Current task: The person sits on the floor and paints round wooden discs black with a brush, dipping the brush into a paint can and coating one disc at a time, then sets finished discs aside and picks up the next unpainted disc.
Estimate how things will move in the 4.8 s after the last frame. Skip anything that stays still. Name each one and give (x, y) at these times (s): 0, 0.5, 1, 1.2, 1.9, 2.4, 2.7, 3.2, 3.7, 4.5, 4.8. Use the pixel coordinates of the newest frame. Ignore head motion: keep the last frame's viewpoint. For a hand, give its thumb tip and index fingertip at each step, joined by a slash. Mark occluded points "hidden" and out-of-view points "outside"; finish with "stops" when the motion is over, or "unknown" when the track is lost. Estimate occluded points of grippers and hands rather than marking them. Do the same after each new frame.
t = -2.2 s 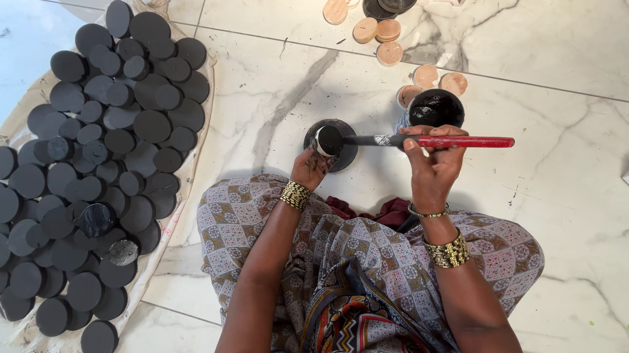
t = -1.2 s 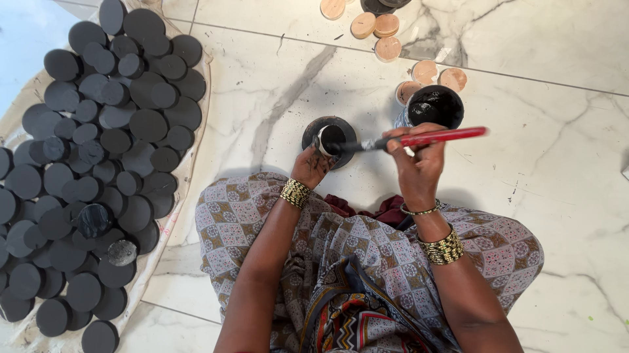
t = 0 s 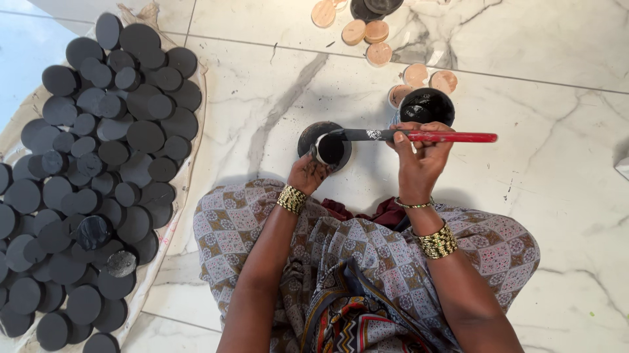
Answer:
red-handled paintbrush: (413, 135) (418, 134) (414, 135) (415, 139) (429, 131) (403, 147) (413, 136) (405, 142) (405, 148) (409, 141) (410, 138)
left hand: (311, 147)/(324, 146) (314, 144)/(327, 146) (310, 144)/(326, 145) (306, 145)/(319, 144) (324, 154)/(324, 134) (334, 156)/(313, 132) (342, 164)/(331, 134) (339, 161)/(327, 132) (339, 161)/(325, 129) (338, 164)/(330, 129) (344, 167)/(333, 132)
right hand: (398, 133)/(426, 125) (398, 133)/(426, 126) (400, 136)/(424, 128) (397, 141)/(420, 128) (413, 129)/(442, 122) (382, 150)/(404, 139) (390, 137)/(414, 128) (385, 146)/(406, 135) (384, 151)/(400, 139) (386, 138)/(411, 127) (388, 136)/(410, 126)

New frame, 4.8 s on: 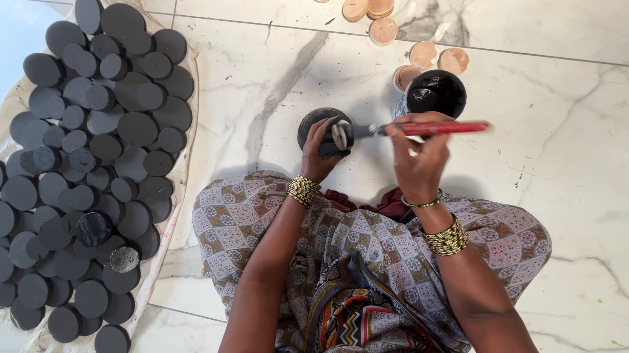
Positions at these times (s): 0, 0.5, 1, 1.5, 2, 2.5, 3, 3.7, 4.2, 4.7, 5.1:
red-handled paintbrush: (417, 128) (410, 130) (419, 127) (481, 116) (485, 102) (527, 103) (454, 114) (432, 122) (422, 128) (433, 127) (444, 121)
small wooden disc, partly painted black: (341, 135) (339, 134) (344, 137) (326, 135) (323, 137) (333, 125) (343, 129) (345, 131) (338, 125) (340, 127) (331, 128)
left hand: (346, 155)/(335, 119) (346, 153)/(330, 118) (349, 157)/(338, 120) (317, 151)/(325, 116) (327, 155)/(318, 114) (340, 145)/(322, 112) (350, 151)/(335, 112) (350, 154)/(338, 114) (343, 143)/(325, 112) (345, 148)/(329, 114) (335, 149)/(324, 112)
right hand: (393, 126)/(418, 116) (387, 129)/(411, 117) (396, 124)/(421, 117) (451, 110)/(486, 106) (465, 98)/(496, 90) (499, 95)/(535, 93) (440, 107)/(471, 102) (408, 121)/(436, 109) (402, 129)/(427, 116) (405, 125)/(433, 117) (417, 119)/(444, 111)

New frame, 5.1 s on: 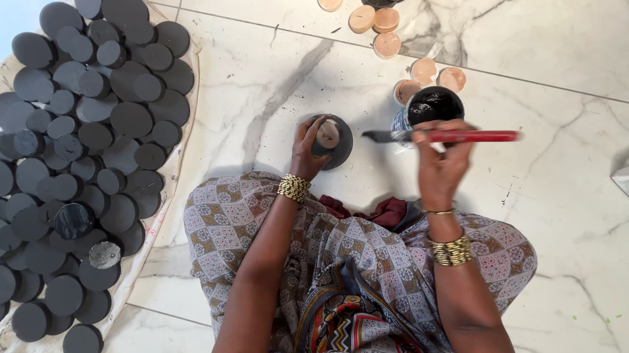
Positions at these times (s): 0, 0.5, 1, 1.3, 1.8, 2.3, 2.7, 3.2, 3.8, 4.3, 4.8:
red-handled paintbrush: (442, 136) (518, 129) (471, 110) (537, 129) (439, 129) (438, 134) (470, 132) (519, 124) (513, 117) (473, 124) (440, 137)
small wooden disc, partly painted black: (328, 134) (322, 145) (324, 141) (333, 132) (342, 136) (340, 132) (331, 133) (322, 142) (330, 132) (342, 136) (339, 133)
left hand: (331, 156)/(323, 118) (328, 160)/(317, 119) (331, 160)/(315, 119) (337, 156)/(324, 117) (346, 158)/(334, 119) (341, 153)/(328, 121) (334, 157)/(322, 120) (328, 158)/(317, 121) (337, 154)/(322, 116) (347, 160)/(336, 119) (345, 156)/(330, 115)
right hand: (416, 132)/(443, 126) (492, 118)/(530, 118) (452, 108)/(475, 99) (517, 120)/(557, 121) (422, 123)/(455, 118) (417, 128)/(451, 122) (444, 124)/(478, 123) (495, 113)/(534, 110) (489, 107)/(522, 103) (460, 116)/(493, 113) (417, 131)/(449, 123)

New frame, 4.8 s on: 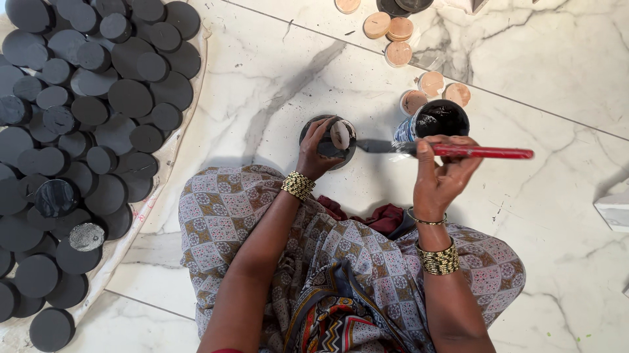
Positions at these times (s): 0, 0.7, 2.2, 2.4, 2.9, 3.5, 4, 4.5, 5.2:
red-handled paintbrush: (444, 149) (433, 148) (481, 128) (485, 129) (494, 140) (440, 146) (440, 144) (441, 141) (473, 147)
small wooden disc, partly painted black: (341, 135) (343, 138) (324, 146) (324, 145) (336, 137) (339, 137) (336, 134) (337, 135) (325, 146)
left hand: (344, 159)/(334, 117) (345, 161)/(334, 121) (328, 164)/(326, 124) (324, 164)/(324, 124) (340, 161)/(327, 113) (345, 160)/(322, 111) (340, 153)/(306, 107) (342, 155)/(309, 109) (331, 165)/(323, 116)
right hand: (422, 142)/(455, 136) (410, 145)/(438, 137) (461, 124)/(484, 116) (466, 124)/(489, 117) (503, 134)/(522, 135) (422, 142)/(449, 134) (423, 142)/(449, 136) (422, 139)/(448, 135) (455, 140)/(485, 138)

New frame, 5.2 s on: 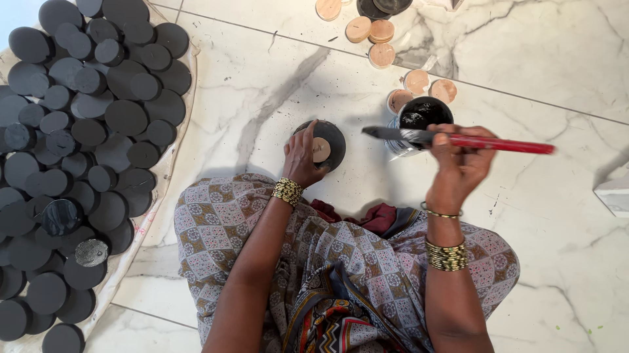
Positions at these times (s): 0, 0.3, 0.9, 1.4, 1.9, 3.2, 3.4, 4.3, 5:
red-handled paintbrush: (458, 140) (509, 137) (497, 126) (452, 134) (439, 141) (438, 139) (440, 139) (414, 147) (427, 144)
small wooden disc, partly painted black: (318, 150) (319, 150) (325, 136) (333, 139) (333, 140) (321, 149) (320, 149) (331, 142) (337, 146)
left hand: (326, 168)/(314, 121) (323, 170)/(315, 122) (330, 159)/(314, 123) (338, 161)/(325, 122) (339, 163)/(327, 123) (316, 164)/(325, 130) (324, 165)/(315, 124) (339, 162)/(314, 118) (344, 168)/(319, 122)
right hand: (439, 135)/(469, 130) (493, 127)/(526, 130) (477, 115)/(505, 115) (447, 129)/(470, 125) (420, 135)/(447, 129) (420, 136)/(445, 129) (424, 136)/(450, 130) (400, 144)/(423, 135) (407, 141)/(433, 136)

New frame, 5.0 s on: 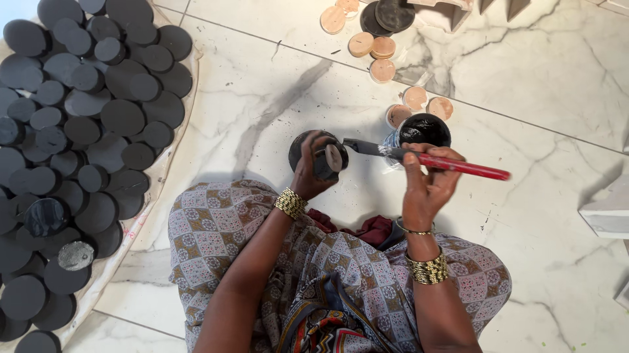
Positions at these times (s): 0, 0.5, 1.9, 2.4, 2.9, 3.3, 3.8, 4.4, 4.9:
red-handled paintbrush: (426, 160) (419, 165) (420, 159) (418, 165) (429, 158) (395, 155) (379, 152) (383, 150) (486, 147)
small wooden disc, partly painted black: (335, 157) (333, 154) (329, 154) (323, 145) (322, 148) (326, 160) stops
left hand: (341, 179)/(319, 132) (341, 171)/(307, 127) (307, 149)/(321, 156) (302, 146)/(313, 151) (323, 163)/(311, 136) (323, 179)/(310, 127) (327, 176)/(311, 124) stops
right hand: (407, 156)/(432, 152) (397, 162)/(421, 156) (410, 156)/(432, 151) (404, 164)/(428, 157) (420, 152)/(443, 148) (380, 153)/(401, 146) (364, 151)/(381, 143) (372, 151)/(387, 142) (460, 142)/(489, 141)

